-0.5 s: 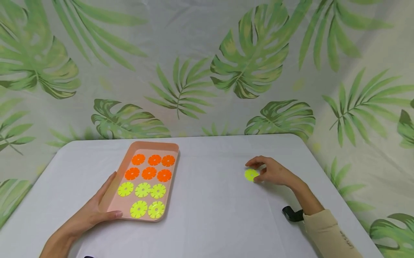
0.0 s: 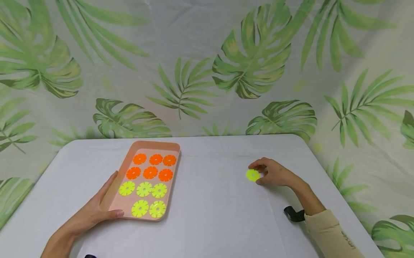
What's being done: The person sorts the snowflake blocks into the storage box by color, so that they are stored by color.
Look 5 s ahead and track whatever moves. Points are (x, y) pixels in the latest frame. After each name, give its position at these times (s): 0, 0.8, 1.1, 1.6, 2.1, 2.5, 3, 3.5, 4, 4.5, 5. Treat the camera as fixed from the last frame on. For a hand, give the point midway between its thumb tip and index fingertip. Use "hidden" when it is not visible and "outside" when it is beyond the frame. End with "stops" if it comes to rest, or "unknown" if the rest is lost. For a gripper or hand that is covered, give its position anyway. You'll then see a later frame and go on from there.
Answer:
neon yellow snowflake block: (253, 175) (240, 171) (233, 172) (219, 172) (206, 170) (193, 171) (178, 174) (166, 176) (155, 178) (141, 186) (129, 194)
right hand: (255, 175) (243, 171) (235, 171) (223, 170) (209, 167) (197, 168) (183, 171) (172, 173) (161, 174) (147, 183) (135, 192)

